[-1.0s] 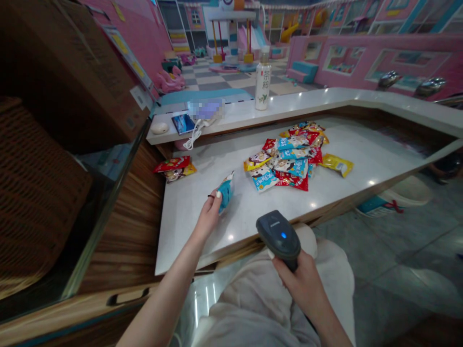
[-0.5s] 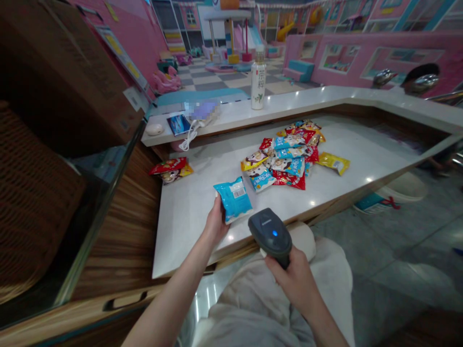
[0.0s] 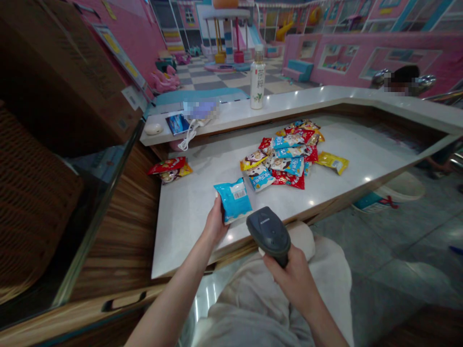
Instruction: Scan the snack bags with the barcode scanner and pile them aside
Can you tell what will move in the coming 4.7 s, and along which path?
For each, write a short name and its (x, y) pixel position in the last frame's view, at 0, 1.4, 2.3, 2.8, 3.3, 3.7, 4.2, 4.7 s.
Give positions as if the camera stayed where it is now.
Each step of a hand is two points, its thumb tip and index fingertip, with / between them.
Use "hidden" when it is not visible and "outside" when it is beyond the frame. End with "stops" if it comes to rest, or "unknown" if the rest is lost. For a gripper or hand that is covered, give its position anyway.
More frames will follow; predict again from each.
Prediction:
dark gray barcode scanner: (268, 232) (271, 230) (273, 234) (259, 239) (266, 237) (276, 234) (271, 235) (275, 236)
blue snack bag: (234, 200) (255, 167) stops
red snack bag: (168, 166) (174, 164) (230, 194) (234, 195) (228, 183) (267, 154) (261, 156) (261, 156)
yellow snack bag: (176, 173) (176, 173) (176, 173) (176, 173) (176, 173) (176, 173) (186, 171) (209, 177)
left hand: (220, 191)/(233, 190) (180, 170)/(165, 157) (220, 190)/(230, 189) (223, 193)/(232, 193) (219, 183)/(228, 181) (271, 167)/(266, 148) (195, 175)/(188, 165) (210, 185)/(207, 179)
right hand: (266, 255)/(264, 251) (267, 251)/(266, 249) (269, 256)/(266, 251) (259, 262)/(256, 258) (266, 261)/(263, 256) (273, 257)/(269, 249) (269, 257)/(265, 250) (272, 259)/(269, 252)

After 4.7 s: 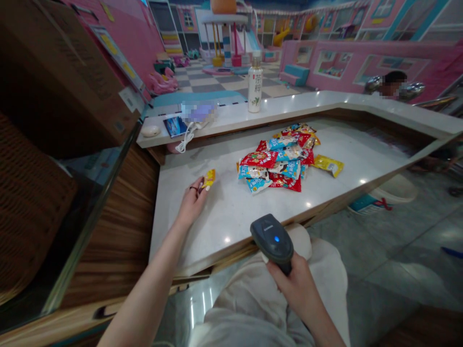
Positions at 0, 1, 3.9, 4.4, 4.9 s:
dark gray barcode scanner: (272, 239) (255, 246) hidden hidden (406, 278)
yellow snack bag: (207, 180) hidden (292, 201) (281, 214) (261, 195)
right hand: (269, 262)/(266, 255) (256, 272)/(251, 266) unknown

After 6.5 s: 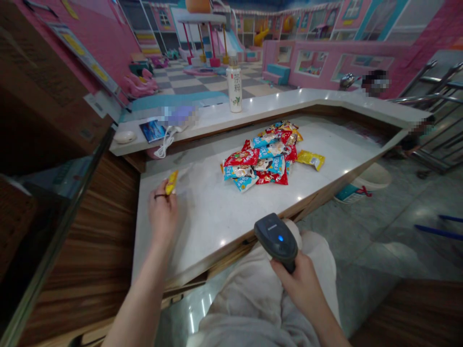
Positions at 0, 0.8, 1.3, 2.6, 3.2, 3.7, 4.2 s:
blue snack bag: (237, 173) (237, 173) (237, 173) (237, 173) (237, 173) (241, 166) (241, 205)
red snack bag: (241, 158) (247, 155) (233, 189) (210, 189) (167, 188) stops
yellow snack bag: (171, 183) (150, 205) stops
left hand: (176, 192)/(169, 182) (246, 162)/(244, 150) (226, 187)/(233, 185) (202, 189)/(209, 187) (219, 186)/(208, 168) (244, 179)/(244, 161) (230, 192)/(245, 192)

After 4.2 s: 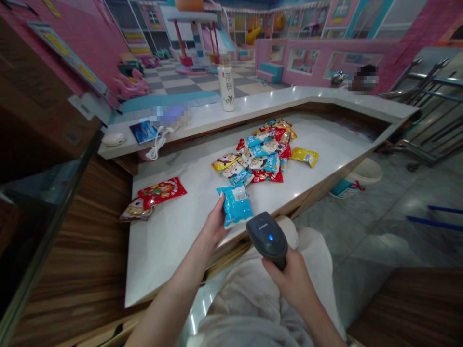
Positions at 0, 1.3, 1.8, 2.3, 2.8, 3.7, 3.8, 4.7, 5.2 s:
blue snack bag: (235, 204) (207, 194) (164, 201) (177, 197) stops
blue snack bag: (239, 175) (239, 175) (239, 175) (243, 174) (240, 181) (234, 195) (234, 195) (187, 187) (163, 183)
left hand: (225, 192)/(240, 192) (208, 188)/(210, 184) (213, 194)/(201, 176) (251, 185)/(244, 167) unknown

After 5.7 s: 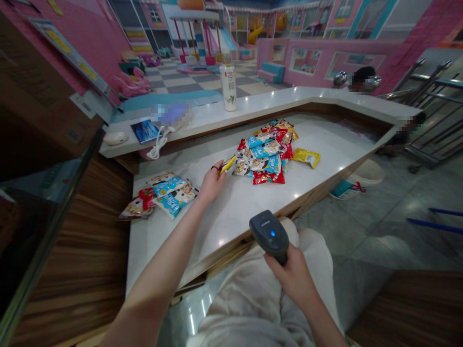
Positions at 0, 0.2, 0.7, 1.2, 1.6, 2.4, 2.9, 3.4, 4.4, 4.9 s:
yellow snack bag: (228, 165) (228, 175) (238, 194) (239, 196) (233, 193) (165, 176) (179, 171) stops
blue snack bag: (258, 140) (258, 140) (258, 140) (258, 140) (258, 140) (258, 140) (257, 139) (248, 135) (243, 191) (240, 189)
left hand: (227, 173)/(225, 162) (222, 180)/(223, 174) (230, 196)/(232, 194) (232, 198)/(235, 195) (224, 194)/(227, 189) (204, 170)/(197, 165) (259, 146)/(257, 130) (247, 140)/(249, 136) (232, 191)/(238, 190) (230, 190)/(236, 190)
right hand: (268, 254)/(265, 247) (268, 254)/(265, 247) (265, 252)/(263, 245) (266, 252)/(264, 248) (268, 254)/(266, 251) (271, 252)/(270, 250) (274, 250)/(270, 247) stops

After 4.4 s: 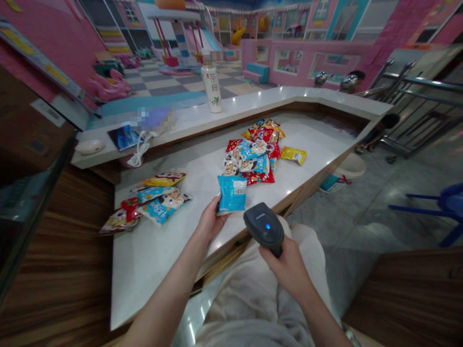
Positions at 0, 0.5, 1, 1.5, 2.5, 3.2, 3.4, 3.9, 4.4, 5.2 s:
dark gray barcode scanner: (264, 226) (265, 227) (265, 230) (268, 230) (270, 230) (265, 225) (266, 225) (268, 227) (268, 228) (275, 227)
blue snack bag: (232, 194) (230, 192) (187, 185) stops
blue snack bag: (252, 149) (252, 149) (252, 149) (251, 150) (232, 181) (233, 193) (233, 193) (230, 191) (158, 192) (158, 196)
left hand: (222, 194)/(228, 193) (220, 193)/(226, 193) (192, 192)/(189, 181) (244, 172)/(241, 156) (224, 180)/(232, 178) (227, 190)/(237, 190) (226, 190)/(236, 189) (219, 186)/(228, 187) (168, 192)/(154, 182) (260, 172)/(259, 157)
right hand: (263, 246)/(260, 240) (264, 248)/(262, 244) (264, 251)/(262, 252) (268, 250)/(266, 250) (269, 250)/(267, 247) (264, 246)/(261, 241) (265, 245)/(263, 244) (266, 247)/(264, 246) (266, 249)/(265, 249) (274, 247)/(273, 247)

